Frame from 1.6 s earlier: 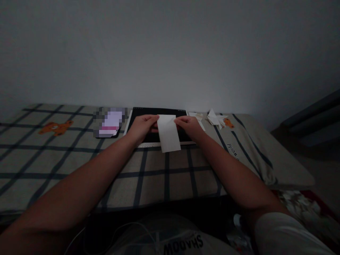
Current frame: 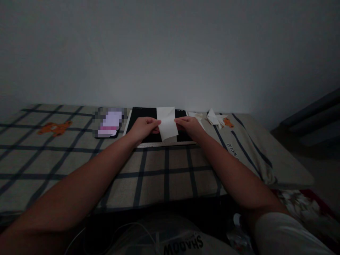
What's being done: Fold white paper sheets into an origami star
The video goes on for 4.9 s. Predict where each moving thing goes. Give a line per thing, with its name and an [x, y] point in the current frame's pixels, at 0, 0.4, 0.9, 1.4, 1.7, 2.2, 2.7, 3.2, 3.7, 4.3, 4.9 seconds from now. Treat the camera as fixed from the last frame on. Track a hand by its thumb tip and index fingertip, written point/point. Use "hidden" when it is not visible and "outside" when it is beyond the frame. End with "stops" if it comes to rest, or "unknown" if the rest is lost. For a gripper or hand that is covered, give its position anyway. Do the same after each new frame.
folded white paper sheet: [167, 124] [168, 122] [165, 120] [166, 119] [165, 116] [166, 114] [168, 111] [168, 110] [166, 115] [168, 121] [167, 124]

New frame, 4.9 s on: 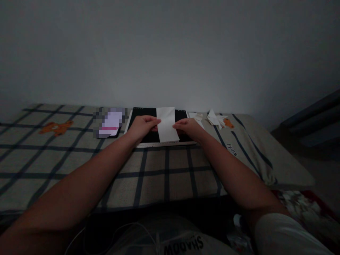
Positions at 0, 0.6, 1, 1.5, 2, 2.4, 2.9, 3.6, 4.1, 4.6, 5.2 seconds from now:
folded white paper sheet: [167, 125] [170, 134] [168, 134] [168, 137] [167, 137] [168, 134] [167, 127] [164, 133] stops
left hand: [162, 121]/[159, 122] [165, 125]/[164, 126] [164, 121]/[162, 122] [163, 120]/[161, 120] [160, 118]/[161, 120] [163, 123]/[161, 124] [164, 125]/[162, 127] [160, 128]/[164, 128] [165, 135]/[164, 132] [161, 133]/[163, 133] [162, 125]/[161, 114]
right hand: [172, 127]/[173, 127] [174, 122]/[175, 123] [174, 123]/[175, 123] [172, 124]/[174, 124] [172, 125]/[173, 125] [174, 123]/[176, 123] [177, 120]/[179, 120] [170, 139]/[167, 132] [169, 141]/[168, 134] [171, 136]/[170, 139] [167, 132]/[166, 134]

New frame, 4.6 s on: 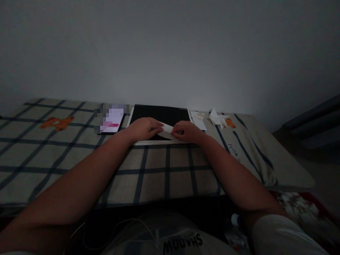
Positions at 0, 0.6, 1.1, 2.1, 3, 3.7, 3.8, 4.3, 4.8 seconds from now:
left hand: [162, 131]/[164, 131] [163, 123]/[163, 111] [164, 126]/[165, 114] [167, 129]/[164, 112] [167, 131]/[168, 125] [167, 132]/[172, 126] [167, 133]/[171, 127] [167, 133]/[171, 126] [168, 136]/[171, 127]
right hand: [172, 135]/[171, 137] [168, 130]/[167, 132] [171, 134]/[166, 131] [167, 136]/[163, 130] [170, 135]/[167, 133] [172, 134]/[168, 133] [172, 134]/[168, 132] [174, 129]/[170, 127] [174, 130]/[169, 127]

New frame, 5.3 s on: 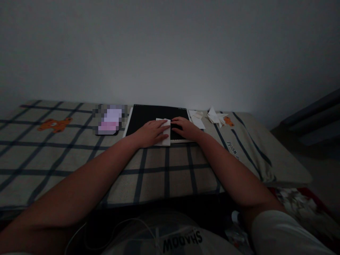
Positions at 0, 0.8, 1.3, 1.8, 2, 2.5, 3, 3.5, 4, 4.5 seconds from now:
right hand: [173, 129]/[168, 125] [173, 128]/[170, 123] [171, 130]/[167, 129] [169, 135]/[166, 132] [169, 136]/[167, 132] [169, 136]/[167, 133] [169, 135]/[167, 133] [169, 134]/[166, 132] stops

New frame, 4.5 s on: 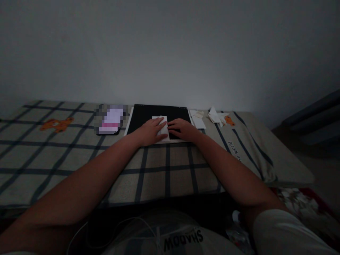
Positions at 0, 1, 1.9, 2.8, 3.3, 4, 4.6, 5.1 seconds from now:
right hand: [170, 132]/[166, 130] [169, 131]/[167, 129] [169, 139]/[166, 130] [168, 135]/[165, 122] [167, 136]/[165, 120] [168, 136]/[164, 126] [168, 136]/[164, 122] [168, 136]/[164, 125]

